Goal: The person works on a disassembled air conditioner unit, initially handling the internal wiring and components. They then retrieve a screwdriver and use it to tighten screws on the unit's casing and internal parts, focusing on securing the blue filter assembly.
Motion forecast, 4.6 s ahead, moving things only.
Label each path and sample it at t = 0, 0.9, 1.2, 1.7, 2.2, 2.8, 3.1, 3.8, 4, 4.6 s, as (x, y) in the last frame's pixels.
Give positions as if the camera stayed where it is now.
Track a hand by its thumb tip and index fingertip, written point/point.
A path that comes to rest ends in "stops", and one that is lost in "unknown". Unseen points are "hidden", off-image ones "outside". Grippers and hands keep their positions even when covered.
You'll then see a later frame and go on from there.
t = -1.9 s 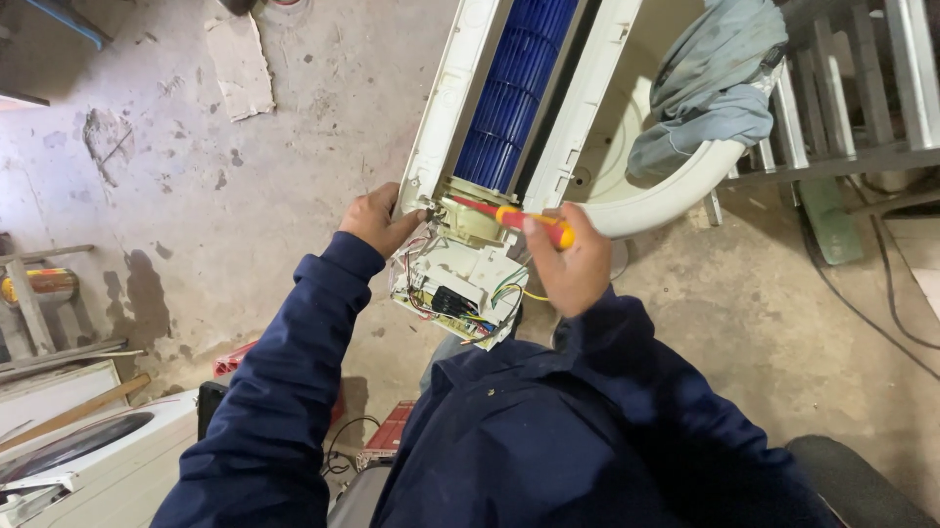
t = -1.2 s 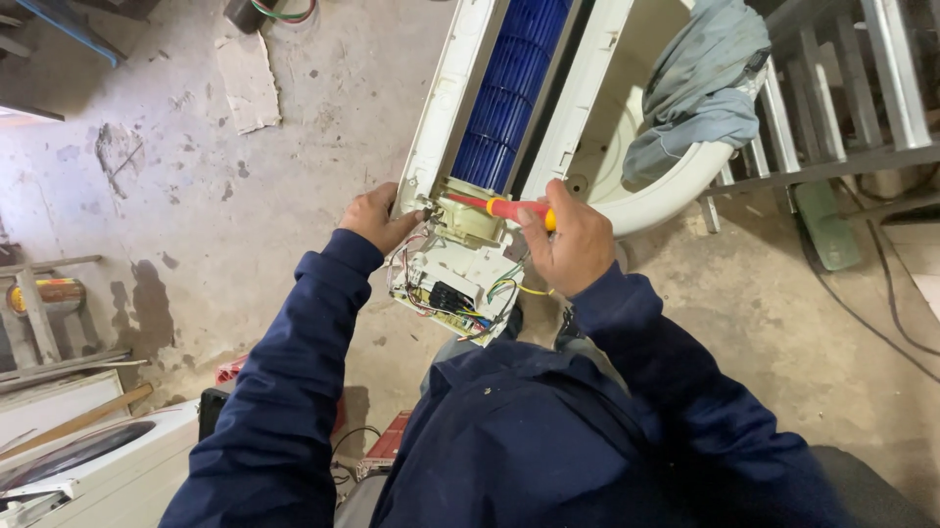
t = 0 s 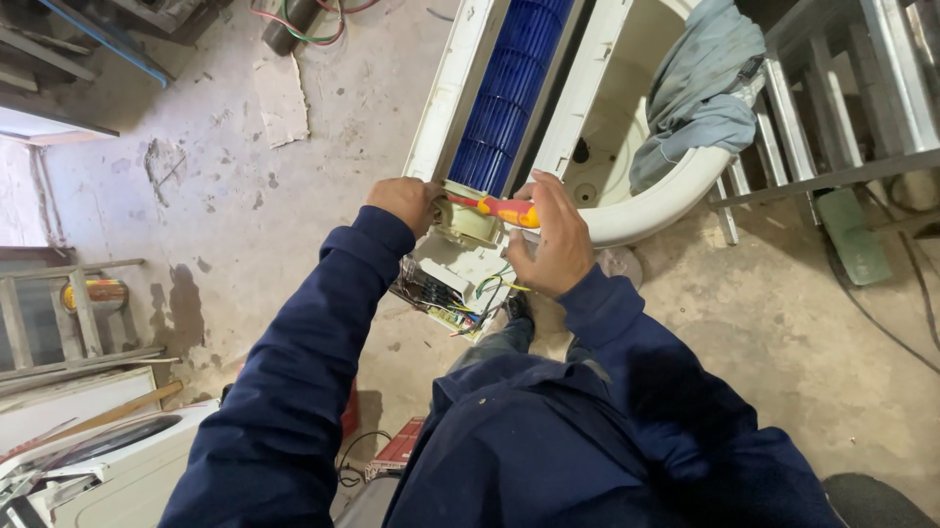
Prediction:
red and yellow screwdriver: (499, 208) (502, 211) (504, 206) (509, 211) (520, 203) (517, 184) (520, 194) (527, 214) (534, 217) (526, 217)
left hand: (432, 203)/(432, 194) (430, 203)/(436, 195) (429, 204)/(429, 202) (436, 202)/(433, 206) (443, 199)/(438, 198) (383, 224)/(400, 220) (444, 240)/(426, 238) (448, 234)/(444, 238) (456, 239)/(452, 243) (452, 249)/(439, 236)
right hand: (512, 221)/(525, 189) (504, 227)/(530, 191) (505, 222)/(535, 192) (521, 219)/(535, 195) (532, 208)/(548, 186) (495, 178)/(514, 165) (468, 205)/(475, 185) (491, 200)/(488, 189) (503, 212)/(496, 202) (494, 215)/(494, 206)

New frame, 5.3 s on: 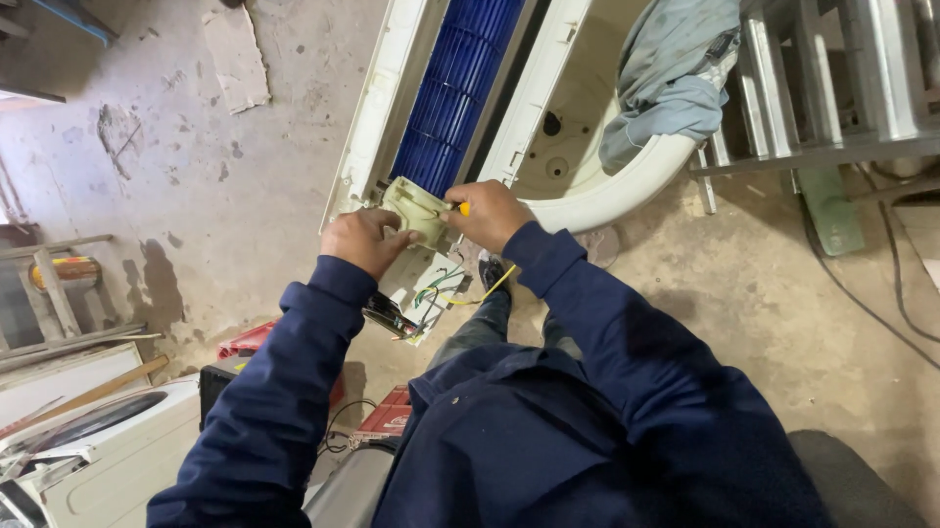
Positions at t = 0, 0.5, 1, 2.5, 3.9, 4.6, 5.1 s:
red and yellow screwdriver: (466, 210) (469, 212) (472, 214) (464, 204) (466, 210) (601, 337) (622, 320)
cream plastic motor cover: (417, 213) (418, 225) (410, 215) (413, 225) (411, 222) (398, 231) (398, 231)
left hand: (416, 237)/(395, 227) (419, 250)/(399, 248) (406, 235)/(373, 227) (395, 216)/(353, 209) (391, 212)/(343, 201) (381, 296)/(400, 287) (396, 306)/(410, 314)
right hand: (442, 218)/(449, 202) (469, 227)/(456, 205) (441, 220)/(456, 209) (428, 214)/(455, 210) (430, 213)/(456, 213) (615, 287)/(606, 283) (655, 300)/(650, 287)

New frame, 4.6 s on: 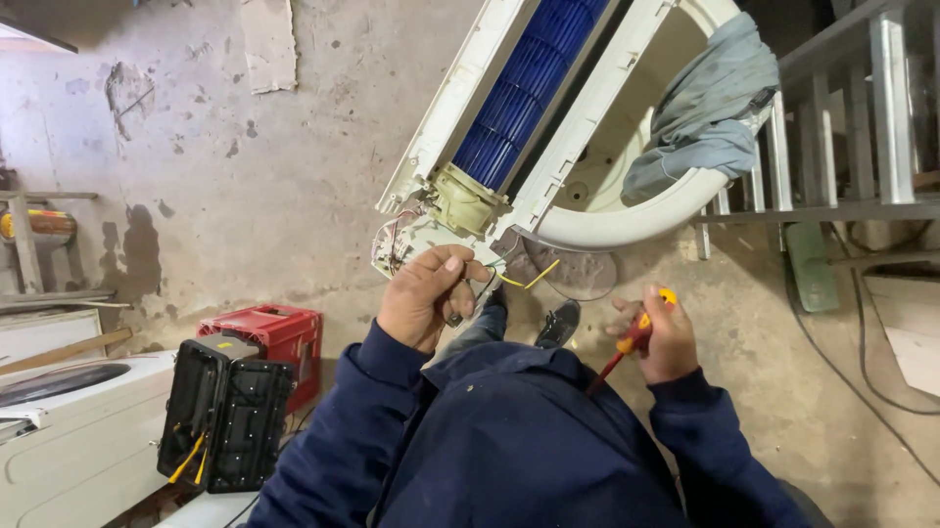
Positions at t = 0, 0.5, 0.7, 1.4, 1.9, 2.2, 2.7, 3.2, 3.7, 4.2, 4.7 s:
red and yellow screwdriver: (633, 336) (673, 311) (639, 297) (598, 289) (577, 272) (567, 270) (572, 248) (555, 227) (523, 222) (514, 216) (496, 226)
left hand: (450, 260)/(468, 255) (463, 271)/(474, 282) (461, 282)/(474, 292) (453, 291)/(469, 318) (464, 267)/(470, 281) (447, 242)/(477, 259) (411, 214)/(394, 209) (453, 207)/(393, 185) (446, 197)/(396, 180) (444, 197)/(399, 183) (442, 195)/(406, 180)
right hand: (654, 289)/(641, 287) (711, 292)/(700, 284) (705, 295)/(720, 246) (657, 282)/(674, 227) (616, 271)/(608, 252) (609, 272)/(600, 258) (609, 257)/(604, 241) (584, 238)/(592, 220) (542, 234)/(548, 223) (529, 231)/(537, 219) (499, 246)/(518, 240)

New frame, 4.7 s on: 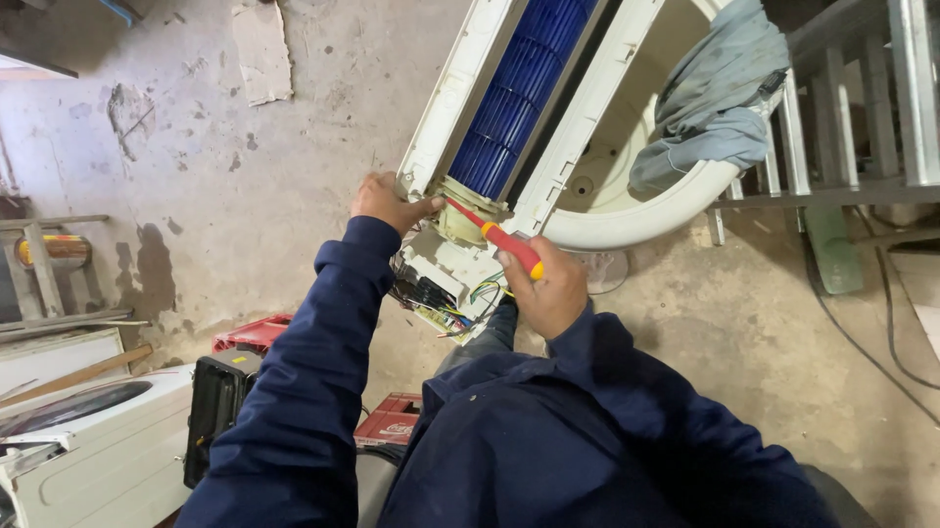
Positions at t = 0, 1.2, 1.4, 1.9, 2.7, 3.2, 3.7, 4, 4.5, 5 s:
red and yellow screwdriver: (499, 238) (508, 217) (499, 231) (506, 225) (497, 228) (512, 214) (508, 222) (508, 214) (507, 218) (493, 222)
right hand: (503, 258)/(523, 251) (542, 221)/(542, 224) (519, 257)/(546, 221) (514, 251)/(533, 221) (516, 258)/(528, 235) (538, 219)/(542, 229) (523, 228)/(548, 203) (529, 218)/(527, 219) (521, 221)/(543, 209) (504, 238)/(518, 212)

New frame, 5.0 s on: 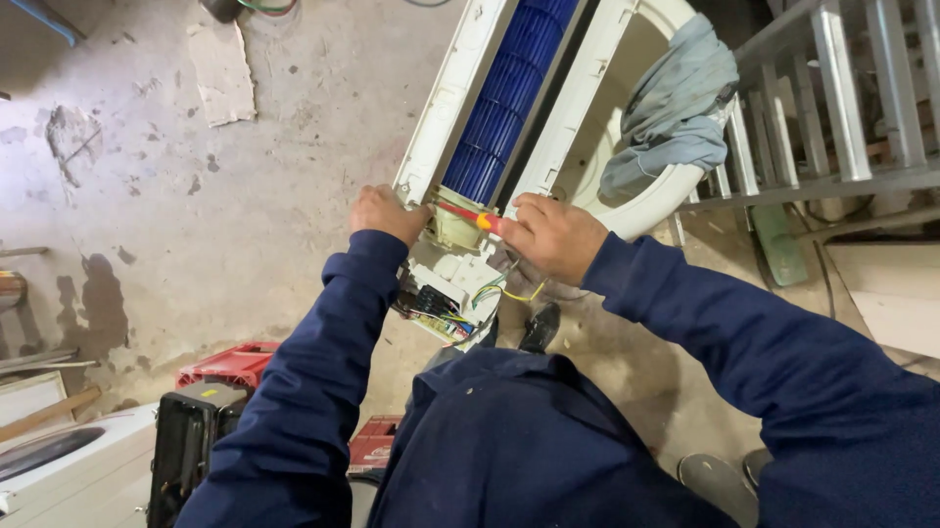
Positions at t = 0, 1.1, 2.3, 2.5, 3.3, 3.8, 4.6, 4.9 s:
red and yellow screwdriver: (491, 223) (497, 220) (618, 348) (619, 353) (604, 363) (601, 369) (521, 288) (506, 281)
left hand: (432, 208)/(391, 197) (429, 207)/(390, 199) (461, 323)/(465, 329) (466, 327)/(475, 324) (478, 331)/(478, 327) (485, 329)/(488, 322) (329, 241)/(342, 248) (352, 215)/(369, 227)
right hand: (502, 238)/(514, 212) (500, 230)/(524, 226) (642, 363)/(649, 357) (648, 371)/(648, 354) (624, 379)/(638, 346) (614, 389)/(637, 370) (527, 304)/(542, 293) (510, 294)/(529, 289)

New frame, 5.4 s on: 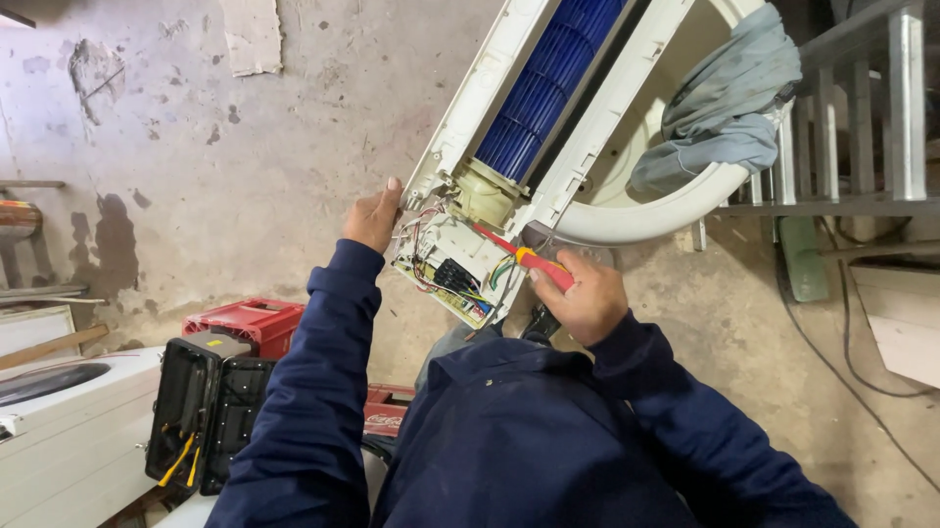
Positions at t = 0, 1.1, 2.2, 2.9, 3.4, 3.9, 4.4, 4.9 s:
left hand: (394, 182)/(397, 217) (470, 234)/(458, 198) (529, 271)/(534, 243) (532, 271)/(531, 243) (532, 278)/(532, 255) (530, 272)/(532, 256) (540, 281)/(532, 254) (541, 270)/(537, 254)
right hand: (532, 274)/(554, 273) (551, 234)/(521, 263) (546, 282)/(567, 255) (550, 287)/(565, 259) (565, 260)/(561, 244) (557, 283)/(576, 252) stops

